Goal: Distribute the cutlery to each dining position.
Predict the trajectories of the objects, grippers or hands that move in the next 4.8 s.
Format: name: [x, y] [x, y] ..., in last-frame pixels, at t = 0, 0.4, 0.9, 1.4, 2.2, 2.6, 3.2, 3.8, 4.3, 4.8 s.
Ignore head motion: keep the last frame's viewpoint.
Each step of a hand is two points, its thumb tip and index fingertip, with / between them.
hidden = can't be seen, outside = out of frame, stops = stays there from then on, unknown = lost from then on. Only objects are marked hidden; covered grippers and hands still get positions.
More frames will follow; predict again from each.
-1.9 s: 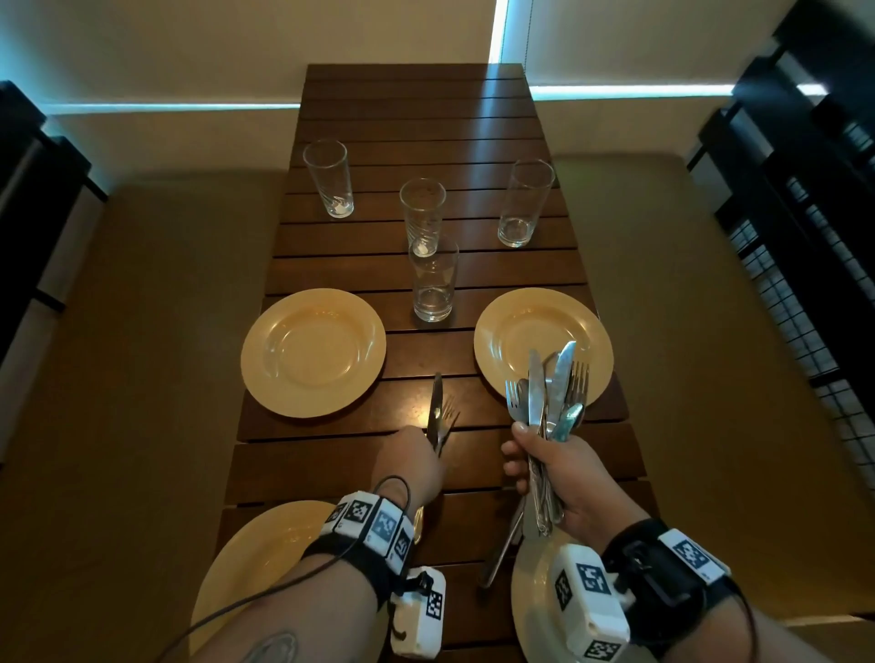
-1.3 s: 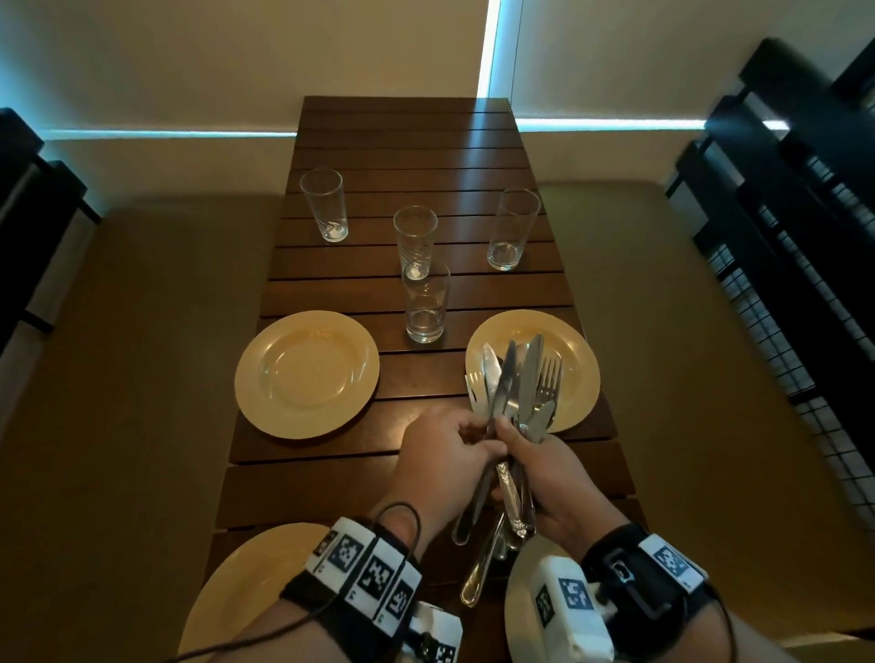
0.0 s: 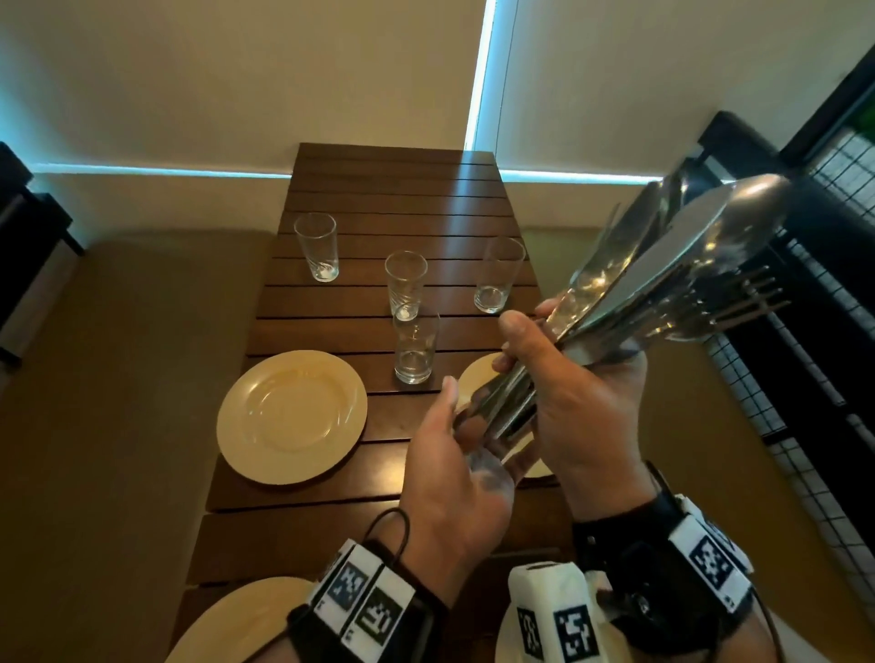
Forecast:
bundle of silver cutlery: [622, 294] [568, 332] [541, 345] [533, 351] [514, 429] [480, 445] hidden hidden hidden hidden
silver spoon: hidden hidden hidden hidden [464, 375] [426, 371] hidden hidden hidden hidden
left hand: [456, 380]/[503, 383] [474, 398]/[507, 392] [466, 391]/[506, 383] [467, 407]/[504, 413] [435, 371]/[447, 373] [386, 339]/[406, 352] unknown
right hand: [513, 321]/[533, 320] [488, 356]/[496, 354] [457, 378]/[464, 369] [471, 372]/[473, 378] [471, 444]/[459, 438] [448, 476]/[441, 473] unknown

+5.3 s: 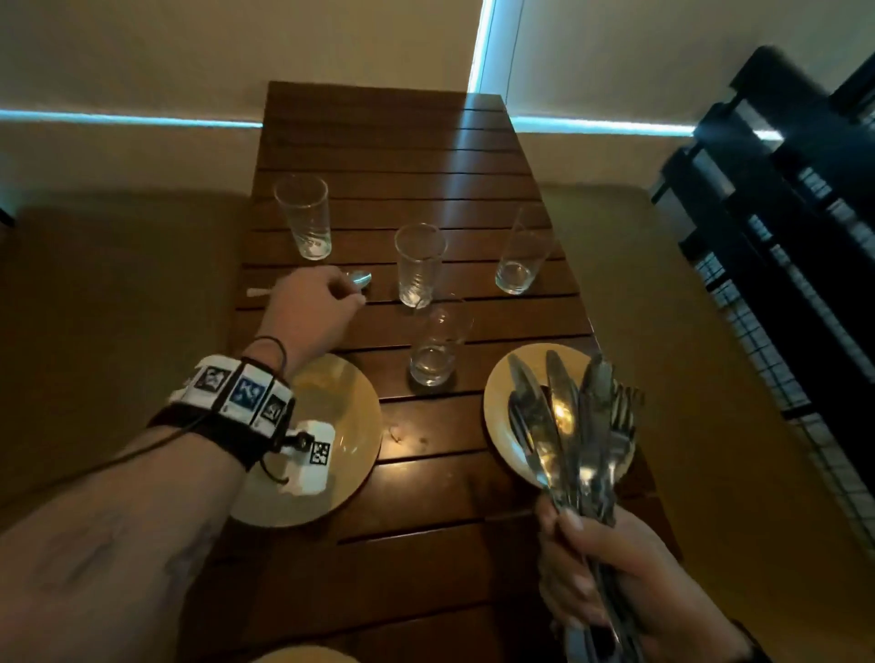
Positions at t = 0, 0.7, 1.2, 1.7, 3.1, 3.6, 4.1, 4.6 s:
bundle of silver cutlery: hidden [552, 535] [550, 522] hidden hidden [542, 490] [532, 501] hidden
silver fork: hidden [482, 463] [333, 359] hidden [314, 311] stops
silver table knife: hidden hidden hidden hidden hidden [499, 474] [451, 472] hidden

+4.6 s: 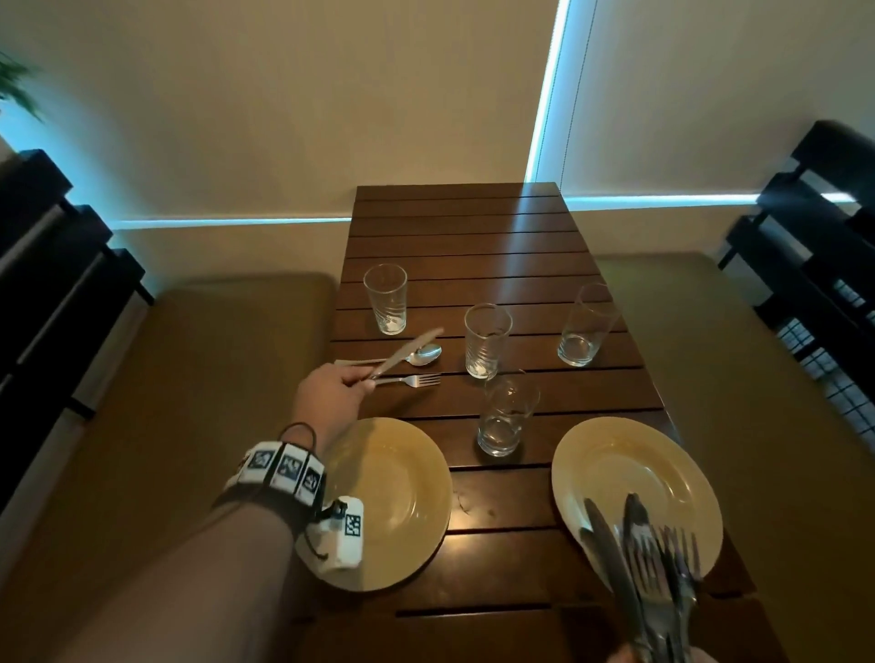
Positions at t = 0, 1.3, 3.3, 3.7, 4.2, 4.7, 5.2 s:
silver spoon: hidden hidden hidden outside outside [348, 651] [380, 651]

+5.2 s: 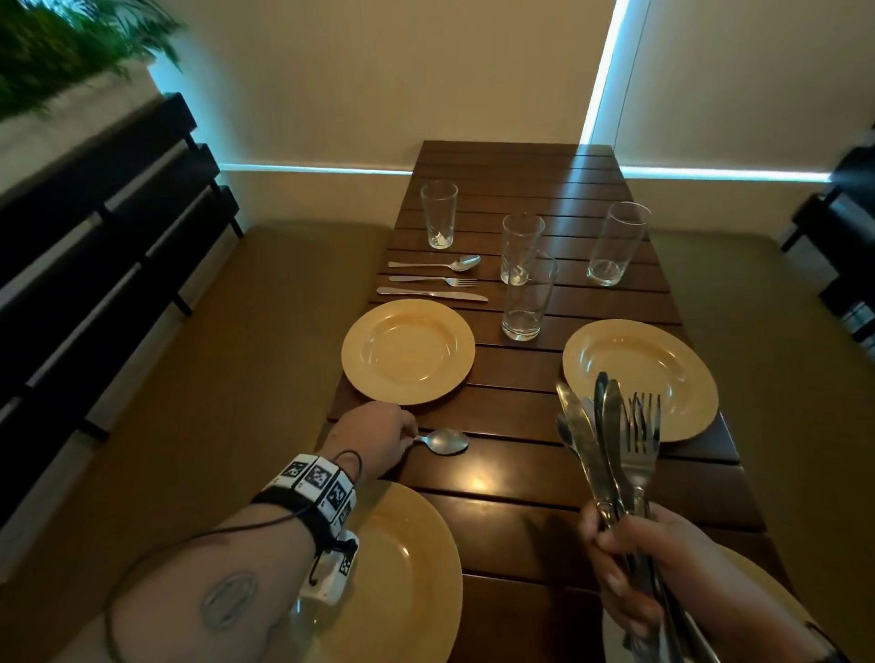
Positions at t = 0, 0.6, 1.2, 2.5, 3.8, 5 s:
bundle of silver cutlery: [622, 499] [620, 506] [627, 499] [658, 513] [629, 505] [670, 544]
left hand: [412, 436]/[413, 437] [397, 424]/[404, 426] [568, 444]/[546, 458] [395, 452]/[395, 452] [553, 459]/[550, 477] [373, 462]/[378, 458]
right hand: [601, 548]/[579, 535] [596, 558]/[578, 547] [582, 544]/[578, 535] [623, 494]/[601, 530] [594, 504]/[575, 541] [628, 569]/[600, 581]

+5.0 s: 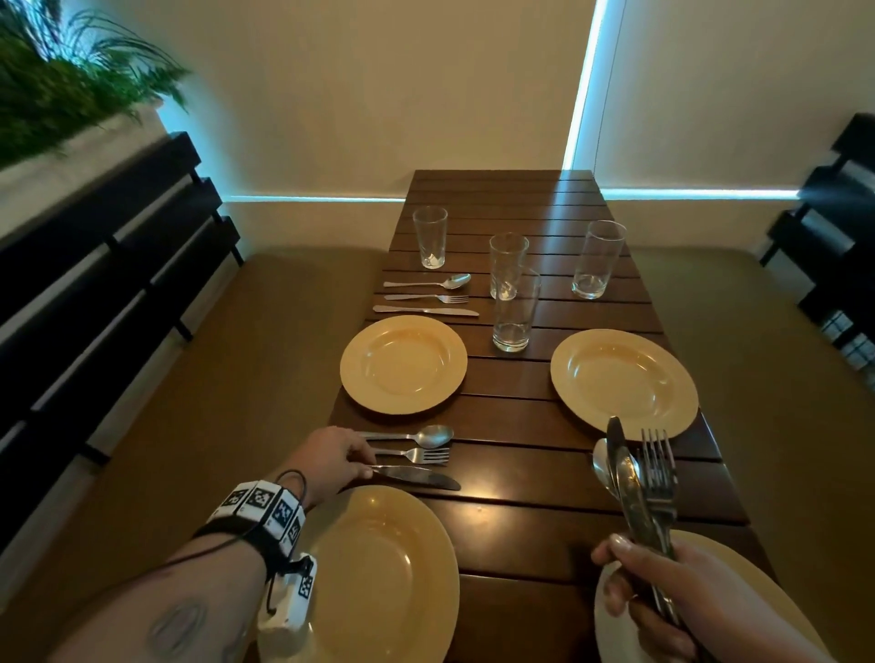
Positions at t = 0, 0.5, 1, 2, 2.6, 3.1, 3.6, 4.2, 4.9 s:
bundle of silver cutlery: [647, 526] [640, 525] [637, 524] [662, 545] [841, 618] [832, 589] outside outside outside
silver spoon: hidden hidden hidden [633, 505] [749, 617] [657, 520] [651, 499] [659, 515] [717, 517]
left hand: [371, 470]/[376, 465] [379, 468]/[382, 464] [378, 469]/[380, 462] [608, 465]/[627, 493] [625, 527]/[643, 551] [635, 518]/[653, 551] [640, 495]/[640, 498] [646, 509]/[644, 517] [735, 483]/[733, 478]
right hand: [608, 549]/[586, 567] [604, 545]/[584, 566] [600, 544]/[579, 565] [619, 561]/[597, 584] [778, 576]/[740, 567] [790, 525]/[760, 504] [855, 589]/[815, 575] [854, 599]/[812, 584] [820, 587]/[785, 580]

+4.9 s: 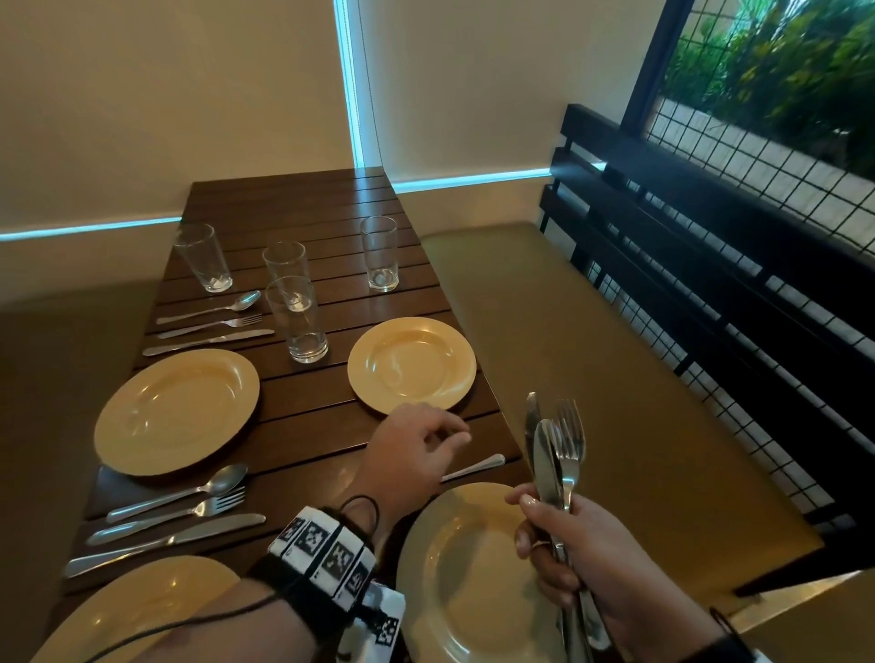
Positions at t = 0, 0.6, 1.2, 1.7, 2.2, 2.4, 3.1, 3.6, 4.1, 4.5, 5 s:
bundle of silver cutlery: [558, 513] [521, 612] [501, 564] [496, 513] [518, 491] [518, 492] [511, 490] [509, 490] [485, 490] [485, 488] [494, 490]
silver fork: hidden hidden [482, 513] [381, 328] [427, 449] [432, 449] [438, 457] [437, 456] [424, 462] [405, 471] [405, 471]
silver table knife: hidden hidden hidden hidden hidden hidden hidden hidden [471, 471] [428, 466] [441, 503]
left hand: [469, 437]/[470, 432] [481, 538]/[515, 523] [458, 489]/[478, 485] [366, 333]/[382, 329] [422, 447]/[430, 453] [429, 450]/[432, 457] [432, 458]/[434, 464] [442, 454]/[435, 455] [486, 452]/[476, 461] [375, 400]/[378, 405] [422, 498]/[436, 484]
right hand: [522, 502]/[506, 505] [455, 545]/[459, 588] [450, 537]/[442, 543] [459, 516]/[449, 522] [484, 497]/[474, 499] [485, 497]/[475, 499] [481, 497]/[471, 498] [478, 494]/[468, 497] [453, 501]/[453, 512] [457, 494]/[443, 510] [464, 492]/[461, 539]

